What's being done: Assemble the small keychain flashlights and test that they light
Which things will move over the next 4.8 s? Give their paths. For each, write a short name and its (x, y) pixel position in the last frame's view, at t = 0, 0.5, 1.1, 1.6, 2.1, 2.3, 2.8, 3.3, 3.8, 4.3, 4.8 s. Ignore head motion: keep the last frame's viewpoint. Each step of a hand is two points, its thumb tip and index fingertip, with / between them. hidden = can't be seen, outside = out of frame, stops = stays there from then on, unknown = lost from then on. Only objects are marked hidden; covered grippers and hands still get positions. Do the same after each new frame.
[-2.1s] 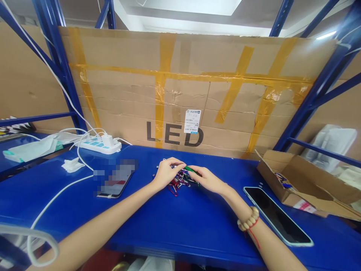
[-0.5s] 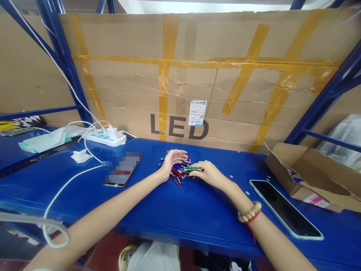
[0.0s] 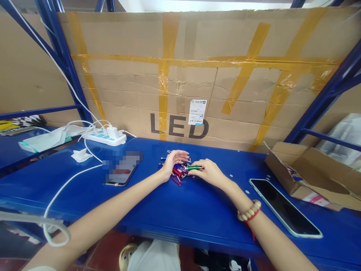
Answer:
green keychain flashlight: (195, 168) (193, 168) (193, 168) (198, 163) (238, 156) (243, 158) stops
blue-purple keychain flashlight: hidden hidden hidden hidden hidden hidden (184, 157) (187, 158) (190, 158) (190, 154) (193, 146)
left hand: (179, 150)/(189, 154) (179, 150)/(188, 154) (178, 149)/(188, 154) (177, 148)/(186, 153) (170, 142)/(179, 146) (168, 141)/(176, 144) (171, 145)/(178, 149) (174, 147)/(179, 150) (175, 148)/(179, 150) (186, 148)/(189, 155) (186, 145)/(189, 148)
right hand: (187, 171)/(187, 171) (187, 171)/(187, 171) (187, 172)/(186, 173) (194, 162)/(192, 160) (241, 162)/(234, 158) (219, 154)/(215, 151) (189, 160)/(188, 158) (190, 162)/(191, 164) (196, 160)/(197, 163) (199, 144)/(195, 148) (203, 143)/(197, 145)

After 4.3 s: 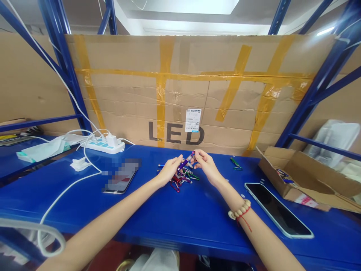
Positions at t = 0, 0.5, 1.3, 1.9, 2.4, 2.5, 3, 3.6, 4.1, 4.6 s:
blue-purple keychain flashlight: (187, 160) (189, 152) (185, 162) (188, 164) stops
left hand: (183, 155)/(186, 161) (183, 152)/(186, 154) (185, 159)/(187, 157) (170, 149)/(176, 152) stops
right hand: (195, 150)/(192, 154) (198, 149)/(193, 151) (184, 164)/(178, 162) (186, 165)/(181, 165) (185, 166)/(181, 166) (185, 166)/(181, 166) (184, 168)/(182, 167) stops

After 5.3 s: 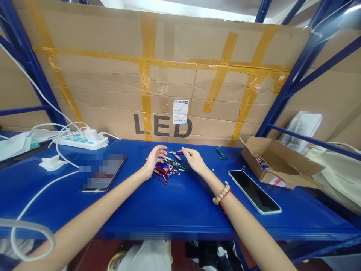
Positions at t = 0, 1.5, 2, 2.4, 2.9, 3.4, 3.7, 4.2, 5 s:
blue-purple keychain flashlight: (180, 153) (219, 152) stops
silver keychain flashlight: hidden (175, 155) (171, 157) (172, 158) (171, 160) (172, 160) stops
left hand: (160, 144)/(167, 149) (170, 148)/(173, 147) (171, 152)/(170, 152) (156, 143)/(164, 147) (156, 144)/(163, 148) (157, 145)/(164, 149) stops
right hand: (182, 149)/(179, 153) (175, 149)/(172, 149) (170, 158)/(165, 159) (174, 159)/(167, 155) (171, 162)/(165, 158) (171, 160)/(166, 160) (170, 160)/(166, 163) stops

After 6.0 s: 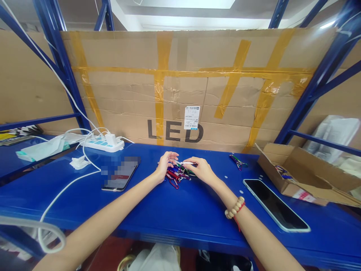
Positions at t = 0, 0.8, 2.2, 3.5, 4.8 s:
silver keychain flashlight: (187, 163) (187, 164) (234, 160) stops
right hand: (184, 163)/(181, 164) (185, 161)/(182, 164) (197, 158)/(196, 158) (184, 160)/(183, 163) (185, 160)/(179, 161)

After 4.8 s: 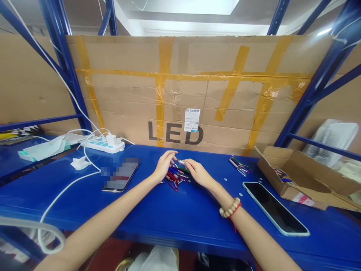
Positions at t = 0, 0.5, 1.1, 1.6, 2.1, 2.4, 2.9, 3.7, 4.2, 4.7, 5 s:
silver keychain flashlight: (181, 163) (183, 165) (183, 167) (184, 168) (184, 168) (184, 168) (184, 167) (231, 160) stops
green keychain flashlight: (185, 171) (185, 171) (185, 171) (185, 171) (185, 171) (185, 171) (185, 171) (185, 171) (183, 168) (183, 162) (184, 164)
left hand: (175, 154)/(179, 154) (169, 153)/(175, 153) (169, 153)/(175, 154) (170, 153)/(176, 154) (170, 153)/(176, 154) (170, 153)/(176, 154) (170, 154)/(176, 155) (171, 152)/(176, 155) (173, 153)/(177, 154) (184, 162)/(186, 161) (176, 153)/(179, 154)
right hand: (185, 162)/(179, 163) (183, 164)/(179, 165) (184, 165)/(179, 166) (180, 168)/(180, 169) (181, 169)/(179, 168) (180, 169)/(180, 169) (182, 168)/(180, 167) (231, 164)/(226, 162) (186, 169)/(185, 168) (184, 164)/(180, 160) (184, 163)/(180, 164)

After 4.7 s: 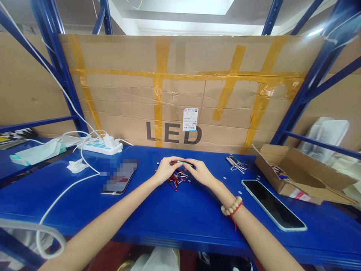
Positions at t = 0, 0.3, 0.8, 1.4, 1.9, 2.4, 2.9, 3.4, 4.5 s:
green keychain flashlight: (183, 162) (184, 165) (190, 165) (189, 164) (189, 166) (188, 165) (188, 165) (188, 168) (190, 164)
left hand: (184, 162)/(186, 161) (175, 154)/(179, 154) stops
right hand: (183, 164)/(180, 160) (184, 163)/(180, 164) (182, 165)/(183, 168) (184, 164)/(183, 166) (183, 165)/(184, 168) (183, 165)/(182, 167) (183, 166)/(183, 167) (180, 170)/(182, 170) (186, 164)/(185, 163)

